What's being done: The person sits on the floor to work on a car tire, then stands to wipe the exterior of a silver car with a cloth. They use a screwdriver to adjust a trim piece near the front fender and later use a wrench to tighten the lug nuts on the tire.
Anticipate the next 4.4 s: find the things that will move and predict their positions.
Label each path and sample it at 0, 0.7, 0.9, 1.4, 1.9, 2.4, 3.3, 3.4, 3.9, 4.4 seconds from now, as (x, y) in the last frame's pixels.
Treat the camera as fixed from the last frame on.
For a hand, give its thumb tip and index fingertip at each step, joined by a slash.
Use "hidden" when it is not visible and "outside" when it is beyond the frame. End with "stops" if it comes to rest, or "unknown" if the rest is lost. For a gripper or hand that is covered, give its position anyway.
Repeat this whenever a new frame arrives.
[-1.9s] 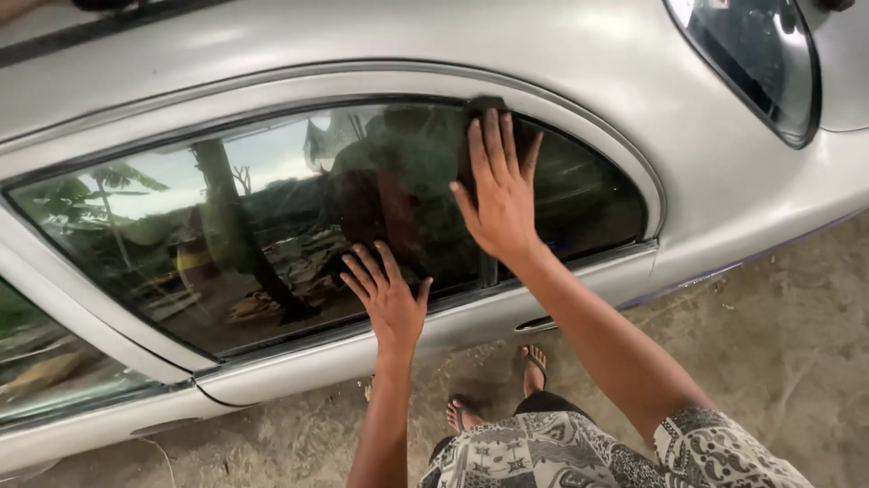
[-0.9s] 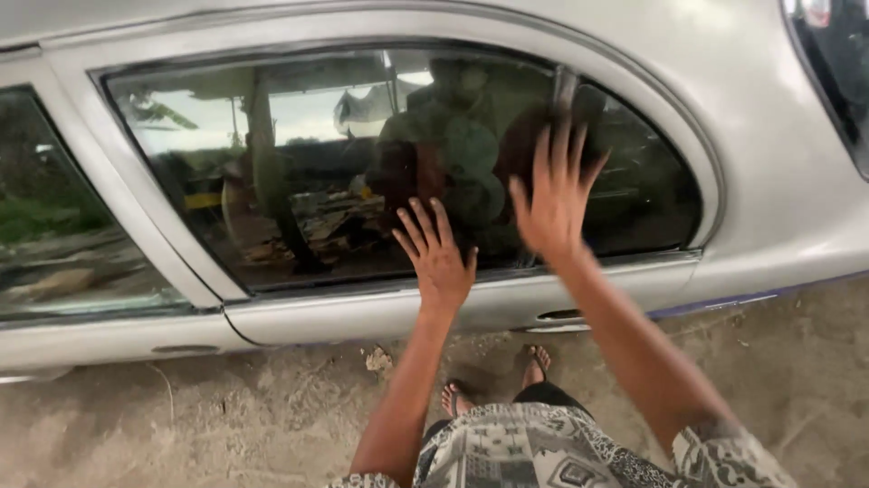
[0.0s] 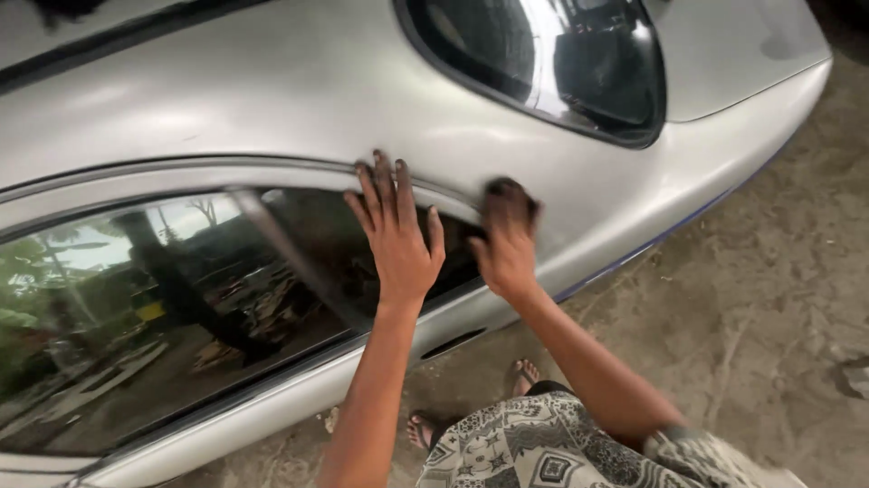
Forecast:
small black cloth: (505, 198) (606, 167) (532, 146) (592, 178) (697, 137) (704, 110) (754, 76) (744, 105) (682, 180) (625, 224)
long screwdriver with red and black handle: outside outside outside outside outside outside outside outside (731, 101) (709, 224)
left hand: (434, 201)/(403, 160) (478, 169)/(423, 145) (478, 168)/(418, 145) (566, 198)/(524, 160) (689, 177)/(676, 145) (686, 184)/(676, 139) (768, 101)/(754, 73) (766, 119)/(738, 106) (706, 178)/(676, 183) (659, 220)/(619, 226)
right hand: (470, 239)/(487, 199) (559, 203)/(598, 159) (504, 203)/(514, 147) (569, 222)/(576, 178) (686, 172)/(681, 137) (700, 150)/(698, 109) outside outside (738, 100)/(738, 89) (753, 220)/(705, 212)

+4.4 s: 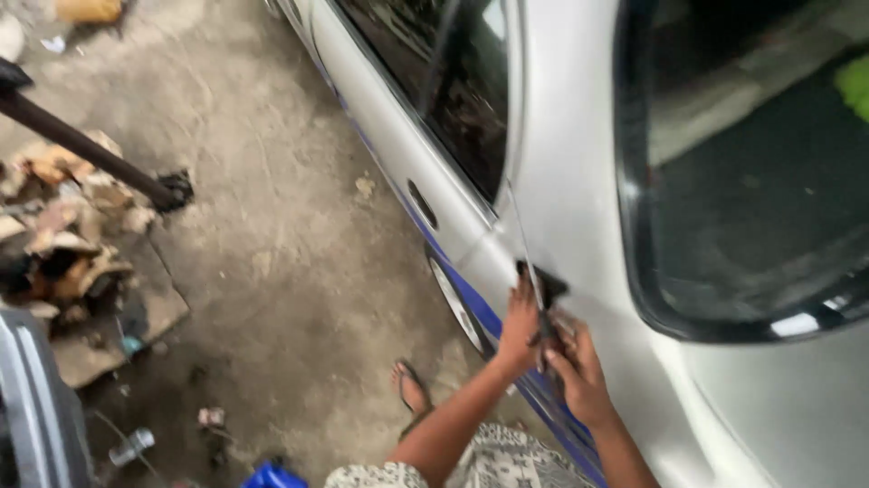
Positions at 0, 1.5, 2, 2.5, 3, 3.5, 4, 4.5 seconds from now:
small black cloth: (542, 282) outside outside outside outside outside outside outside
long screwdriver with red and black handle: (542, 317) (413, 71) outside outside (387, 1) outside (390, 2) (403, 32)
left hand: (553, 319)/(539, 277) (403, 69)/(424, 68) outside outside outside outside outside/(386, 3) (383, 22)/(412, 18)
right hand: (550, 349)/(554, 311) outside outside outside outside outside outside outside

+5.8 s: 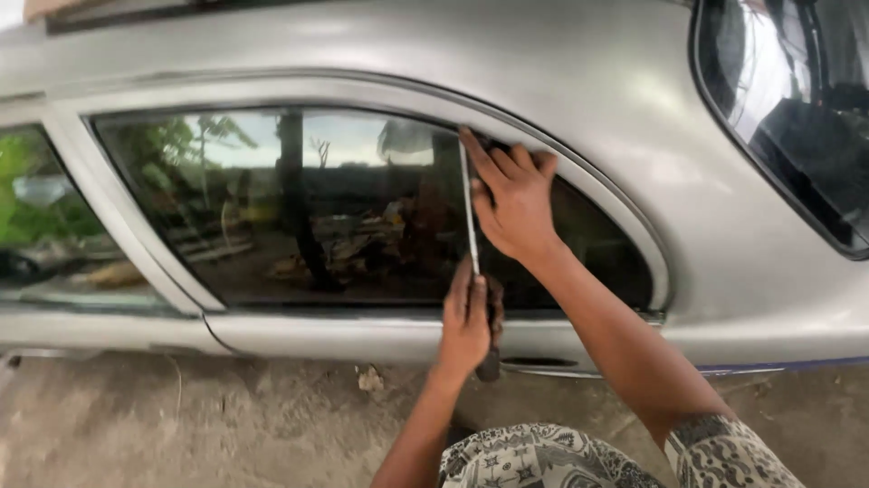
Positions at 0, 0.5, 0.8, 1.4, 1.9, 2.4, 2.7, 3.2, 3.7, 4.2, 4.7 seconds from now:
small black cloth: (508, 160) (462, 146) (450, 148) (422, 148) (376, 140) (375, 161) (403, 151) (387, 140) (447, 196) (480, 142) (530, 101)
long screwdriver with red and black handle: (475, 264) (425, 259) (407, 254) (372, 248) (363, 280) (358, 282) (364, 268) (360, 258) (373, 283) (331, 327) (235, 237)
left hand: (478, 273)/(504, 274) (419, 286)/(440, 271) (406, 273)/(429, 238) (369, 259)/(386, 276) (360, 300)/(381, 263) (356, 300)/(373, 263) (360, 280)/(383, 277) (361, 268)/(384, 278) (369, 303)/(392, 307) (340, 328)/(350, 356) (255, 243)/(301, 231)
right hand: (478, 177)/(461, 133) (441, 167)/(431, 122) (415, 162)/(426, 120) (398, 165)/(397, 115) (363, 139)/(376, 125) (363, 146)/(371, 124) (397, 155)/(409, 129) (388, 138)/(381, 115) (436, 194)/(449, 194) (457, 176)/(451, 149) (513, 110)/(510, 92)

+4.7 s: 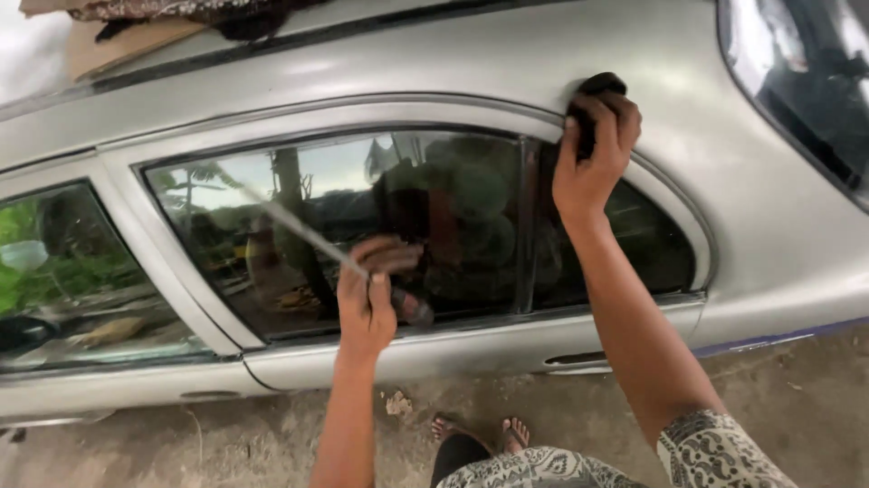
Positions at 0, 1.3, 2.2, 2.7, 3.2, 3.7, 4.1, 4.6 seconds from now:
small black cloth: (595, 106) outside (351, 93) (203, 152) (32, 198) outside outside outside
long screwdriver with red and black handle: (348, 263) (398, 82) (246, 251) (57, 438) outside outside outside outside
left hand: (369, 266)/(404, 251) (408, 84)/(448, 64) (258, 247)/(303, 266) (52, 439)/(125, 437) outside outside outside outside
right hand: (578, 116)/(575, 100) (487, 55)/outside (332, 170)/(329, 109) (212, 205)/(186, 168) (16, 243)/(21, 200) outside outside outside

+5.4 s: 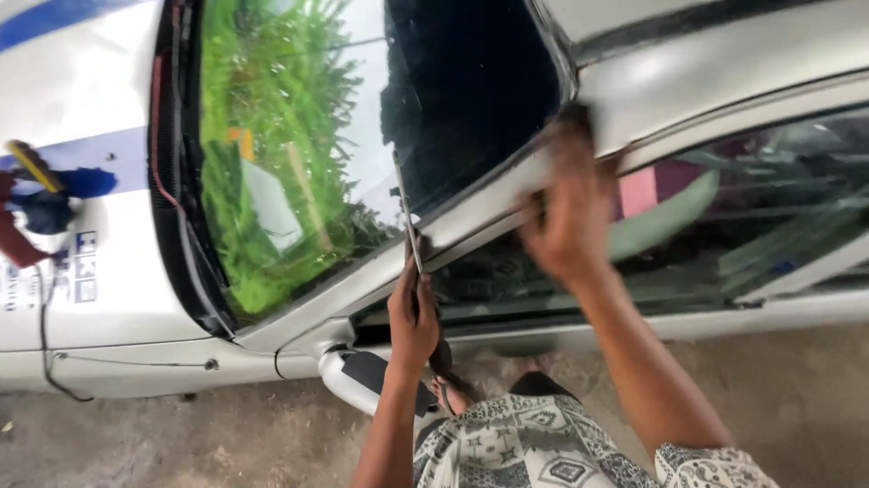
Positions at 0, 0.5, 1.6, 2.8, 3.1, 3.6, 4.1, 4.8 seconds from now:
small black cloth: (572, 129) (542, 147) (432, 222) (241, 423) (195, 385) (177, 347) (182, 329) (101, 318)
long screwdriver with red and black handle: (420, 271) (414, 268) (379, 306) outside outside outside (93, 403) outside
left hand: (419, 281)/(420, 249) (414, 277)/(417, 244) (388, 314)/(384, 273) outside outside outside/(100, 475) (89, 395)/(113, 380) outside/(26, 365)
right hand: (511, 193)/(542, 135) (484, 206)/(512, 144) (403, 278)/(409, 225) (254, 414)/(231, 402) (216, 396)/(186, 396) (192, 371)/(163, 361) (178, 349)/(165, 338) (92, 328)/(94, 314)

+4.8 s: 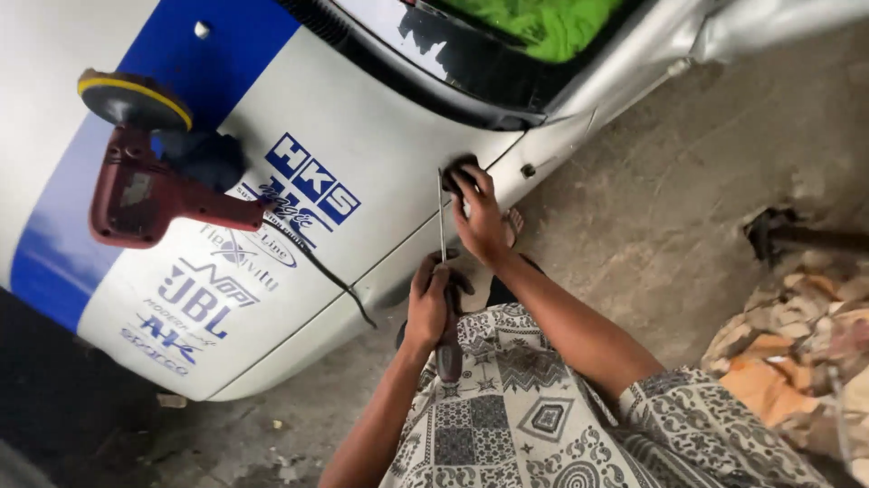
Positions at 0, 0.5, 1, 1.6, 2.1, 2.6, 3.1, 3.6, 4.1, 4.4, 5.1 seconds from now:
small black cloth: (460, 174) (488, 232) (524, 235) (533, 204) (533, 199) (534, 201) (540, 200) (554, 205) (557, 201) stops
long screwdriver with red and black handle: (444, 277) (519, 246) (594, 268) (601, 259) (608, 250) (616, 257) (634, 254) (659, 247) (672, 257) (681, 257) (684, 256)
left hand: (446, 266)/(458, 253) (525, 229)/(505, 224) (531, 222)/(529, 223) (536, 183)/(544, 183) (540, 176)/(543, 176) (542, 178)/(546, 180) (544, 177)/(550, 178) (553, 183)/(560, 180) (551, 182)/(557, 178) (560, 186)/(557, 183) (567, 184)/(555, 181)
right hand: (456, 192)/(452, 173) (534, 260)/(543, 247) (611, 296)/(611, 297) (618, 304)/(630, 299) (634, 297)/(648, 294) (659, 306)/(658, 299) (651, 307)/(687, 279) (682, 298)/(709, 257) (704, 305)/(725, 260) (724, 294)/(727, 276) (732, 301)/(736, 277)

